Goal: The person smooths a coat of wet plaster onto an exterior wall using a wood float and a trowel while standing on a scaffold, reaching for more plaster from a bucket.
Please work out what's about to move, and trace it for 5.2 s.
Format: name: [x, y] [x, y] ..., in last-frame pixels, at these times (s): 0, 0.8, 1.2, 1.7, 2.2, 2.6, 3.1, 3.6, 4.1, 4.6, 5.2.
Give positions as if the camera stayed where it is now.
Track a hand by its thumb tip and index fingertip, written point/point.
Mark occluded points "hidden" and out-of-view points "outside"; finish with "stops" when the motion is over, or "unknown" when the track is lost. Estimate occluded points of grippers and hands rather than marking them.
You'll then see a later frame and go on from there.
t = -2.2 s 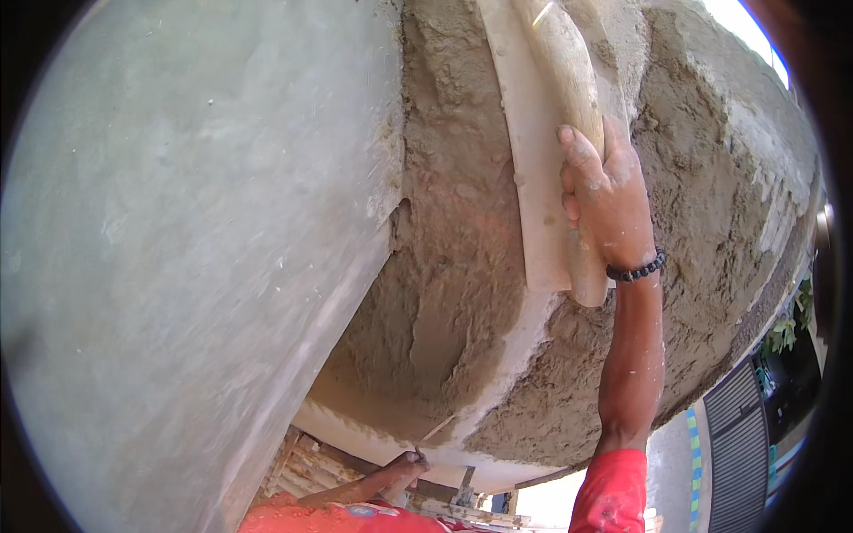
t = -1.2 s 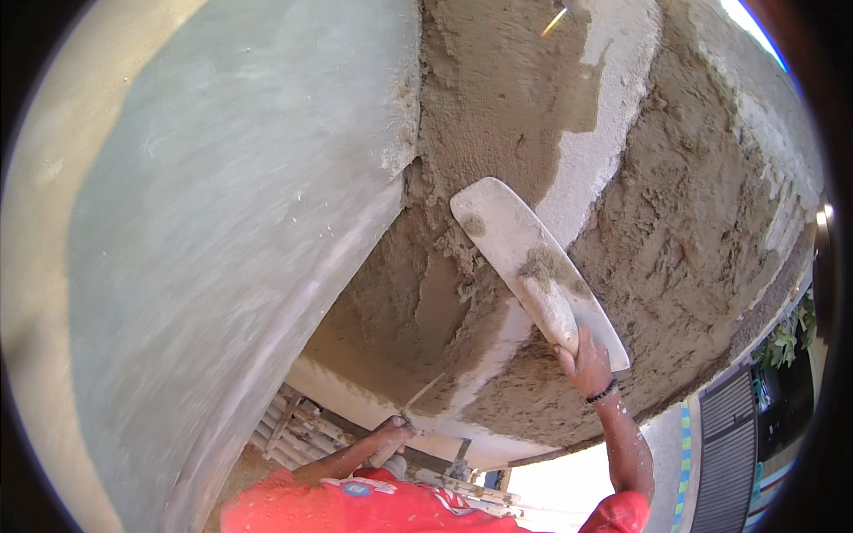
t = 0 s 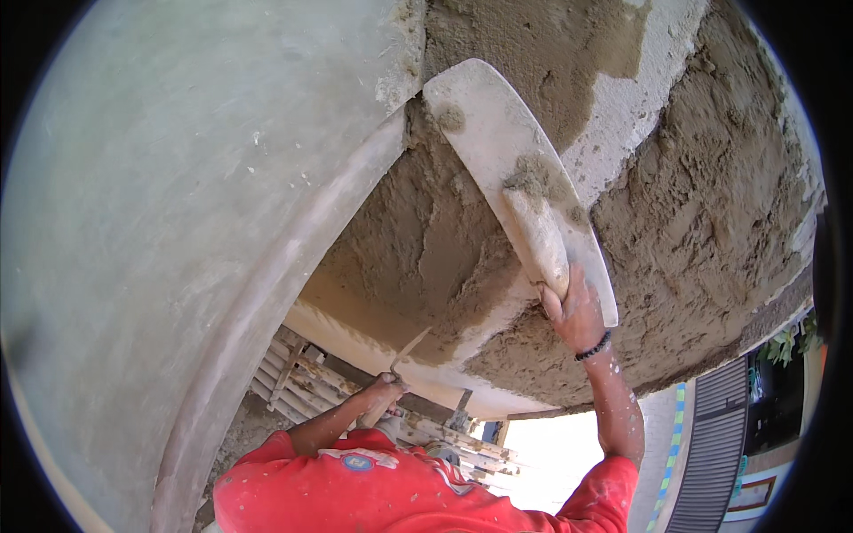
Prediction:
wooden plastering float: [528, 197] [538, 301] [536, 296] [546, 234] [574, 175] [507, 238] [548, 215] [572, 30] [489, 144] [561, 188] [585, 4]
metal trowel with wooden handle: [395, 366] [391, 365] [389, 366] [388, 361] [383, 358] [362, 356] [363, 347] [373, 338] [380, 344] [368, 344] [368, 344]
left hand: [409, 388]/[405, 390] [409, 388]/[403, 389] [403, 387]/[398, 389] [403, 383]/[398, 385] [398, 380]/[392, 382] [378, 379]/[371, 384] [377, 372]/[372, 376] [390, 359]/[384, 366] [395, 364]/[390, 370] [382, 367]/[379, 372] [387, 365]/[381, 371]
right hand: [544, 289]/[564, 262] [559, 349]/[573, 319] [556, 344]/[573, 314] [578, 316]/[595, 286] [539, 271]/[561, 259] [473, 308]/[495, 296] [500, 287]/[520, 277] [536, 113]/[557, 123] [470, 242]/[496, 225] [522, 270]/[540, 260] [573, 54]/[587, 69]

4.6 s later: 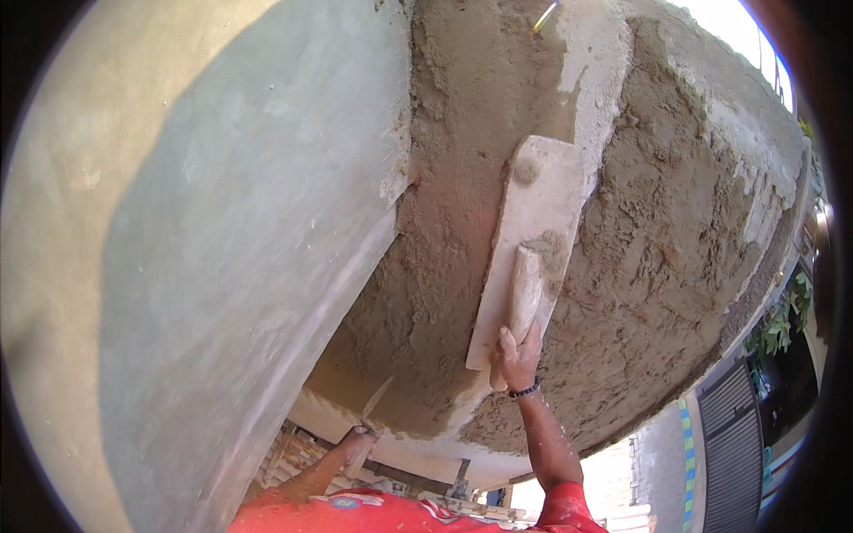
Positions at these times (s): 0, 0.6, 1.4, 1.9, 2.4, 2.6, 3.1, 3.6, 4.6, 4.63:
wooden plastering float: [528, 253] [529, 97] [491, 281] [465, 361] [509, 339] [523, 269] [471, 350] [508, 315] [508, 321] [505, 321]
metal trowel with wooden handle: [365, 416] [365, 415] [368, 418] [354, 420] [319, 422] [331, 413] [333, 427] [340, 424] [369, 439] [371, 440]
left hand: [380, 436]/[378, 441] [385, 434]/[380, 441] [384, 437]/[382, 442] [372, 439]/[365, 444] [340, 443]/[333, 446] [349, 432]/[343, 436] [347, 447]/[343, 450] [347, 443]/[342, 448] [368, 459]/[363, 461] [368, 461]/[362, 462]
right hand: [502, 328]/[518, 319] [521, 143]/[535, 151] [507, 346]/[523, 322] [481, 398]/[493, 377] [509, 393]/[524, 374] [496, 333]/[512, 322] [447, 393]/[466, 384] [493, 347]/[517, 332] [500, 372]/[526, 349] [496, 374]/[521, 351]

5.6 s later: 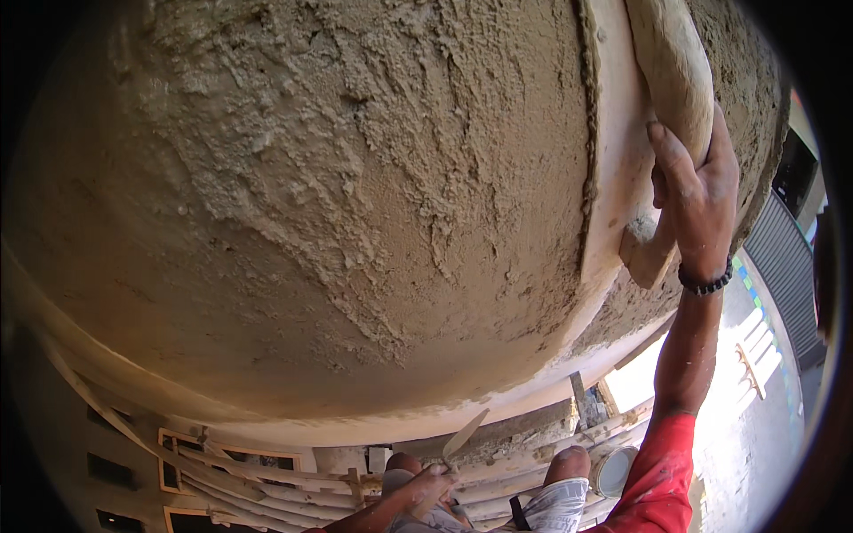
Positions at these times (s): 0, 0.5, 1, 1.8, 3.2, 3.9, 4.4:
wooden plastering float: [653, 93] [545, 257] [608, 142] [491, 255] [482, 215] [470, 227] [421, 288]
metal trowel with wooden handle: [446, 456] [505, 424] [505, 416] [358, 432] [307, 461] [298, 461] [298, 461]
left hand: [457, 478]/[458, 481] [514, 442]/[509, 442] [514, 440]/[511, 435] [402, 454]/[410, 445] [347, 468]/[354, 458] [335, 466]/[343, 456] [329, 465]/[338, 455]
right hand: [648, 142]/[662, 107] [583, 319]/[598, 288] [623, 162]/[645, 128] [552, 310]/[558, 273] [569, 266]/[566, 220] [488, 258]/[517, 200] [497, 331]/[487, 297]

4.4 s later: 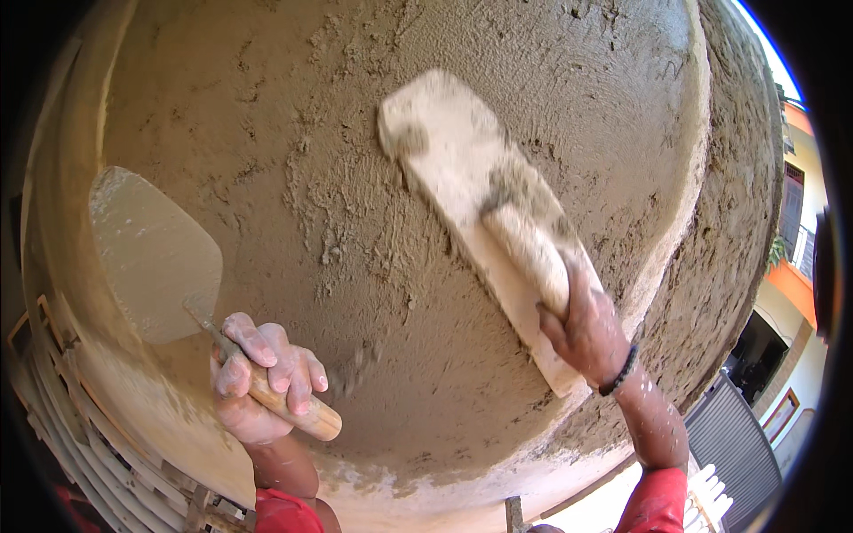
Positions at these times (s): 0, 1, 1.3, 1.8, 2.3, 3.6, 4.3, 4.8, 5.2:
wooden plastering float: [496, 220] [435, 169] [492, 334] [449, 323] [504, 156] [669, 220] [435, 50] [597, 41] [642, 221]
metal trowel with wooden handle: [189, 306] [176, 304] [126, 311] [118, 316] [135, 323] [176, 312] [145, 325] [161, 316] [166, 313]
left hand: [231, 360]/[257, 359] [219, 356]/[245, 356] [165, 362]/[196, 361] [154, 365]/[185, 363] [172, 380]/[198, 371] [228, 361]/[249, 357] [190, 365]/[212, 364] [208, 358]/[229, 354] [215, 356]/[238, 356]
right hand: [550, 309]/[564, 249] [496, 238]/[502, 175] [551, 384]/[543, 337] [510, 369]/[503, 322] [554, 216]/[560, 164] [674, 256]/[688, 233] [471, 56]/[478, 31] [598, 39]/[610, 30] [654, 264]/[668, 243]

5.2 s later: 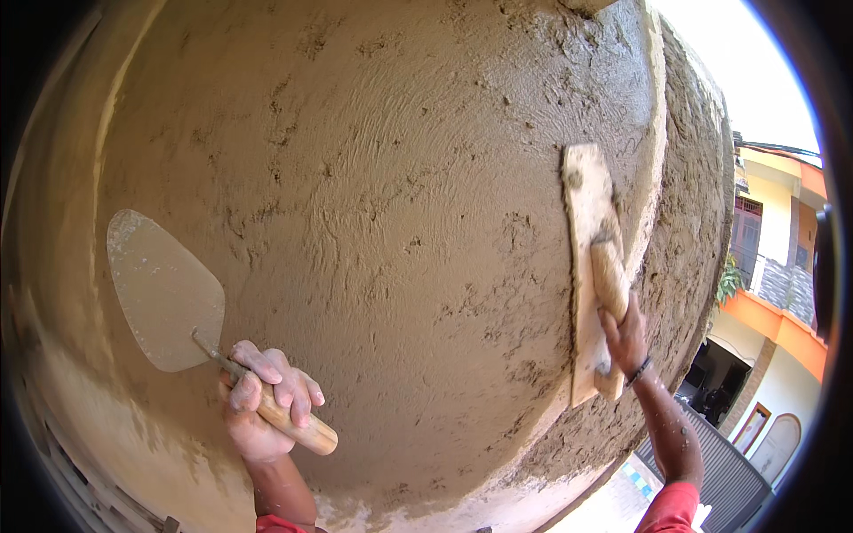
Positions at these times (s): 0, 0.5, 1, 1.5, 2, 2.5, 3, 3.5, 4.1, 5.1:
wooden plastering float: [596, 273] [467, 235] [642, 171] [599, 301] [610, 292] [653, 230] [620, 294] [640, 261] [646, 206] [677, 196]
metal trowel with wooden handle: [195, 334] [201, 333] [215, 331] [252, 333] [245, 332] [286, 334] [253, 337] [264, 340] [298, 360] [284, 357]
left hand: [246, 379]/[265, 381] [252, 377]/[270, 377] [257, 372]/[271, 370] [291, 373]/[304, 373] [296, 377]/[305, 374] [332, 378]/[339, 377] [316, 398]/[326, 388] [314, 390]/[320, 383] [348, 411]/[349, 401] [333, 409]/[339, 397]
right hand: [606, 308]/[618, 289] [511, 281]/[522, 235] [642, 158]/[650, 162] [602, 331]/[614, 327] [618, 304]/[624, 308] [659, 213]/[665, 222] [623, 300]/[633, 302] [649, 248]/[658, 252] [655, 176]/[661, 192] [678, 169]/[686, 176]

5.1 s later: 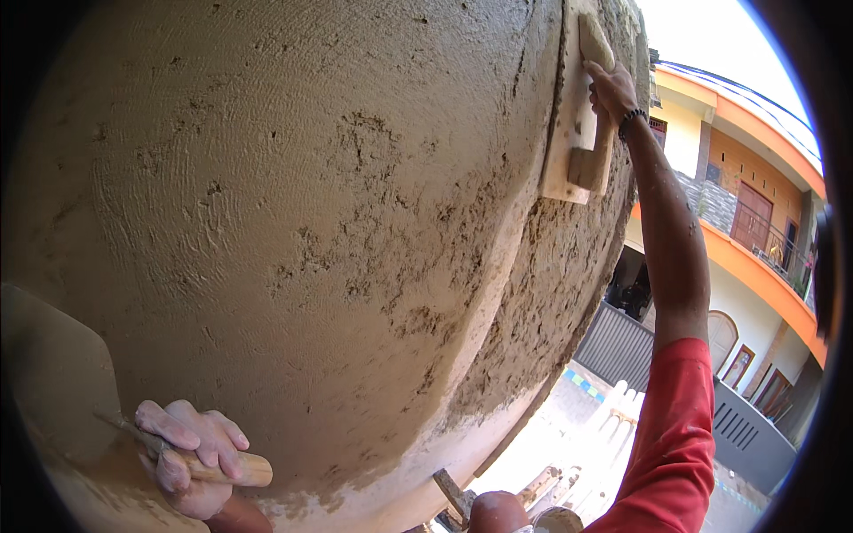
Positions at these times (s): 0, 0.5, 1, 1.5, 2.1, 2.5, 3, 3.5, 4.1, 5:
wooden plastering float: [581, 96] [579, 120] [549, 181] [538, 174] [541, 132] [486, 226] [553, 101] [511, 136] [544, 154] [577, 59]
metal trowel with wooden handle: [99, 416] [130, 409] [129, 428] [79, 463] [112, 428] [85, 454] [62, 453] [124, 412] [84, 432] [71, 403]
left hand: [172, 464]/[179, 440] [189, 441]/[200, 431] [214, 470]/[217, 450] [184, 519]/[188, 486] [191, 473]/[199, 449] [181, 513]/[187, 484] [145, 502]/[157, 477] [201, 463]/[204, 440] [164, 481]/[172, 461] [151, 456]/[154, 429]
right hand: [583, 66]/[593, 75] [578, 108]/[591, 106] [556, 212]/[571, 193] [543, 181]/[555, 180] [543, 133]/[556, 126] [501, 283]/[521, 249] [561, 92]/[571, 100] [520, 160]/[532, 144] [548, 155]/[560, 156] [581, 30]/[588, 46]

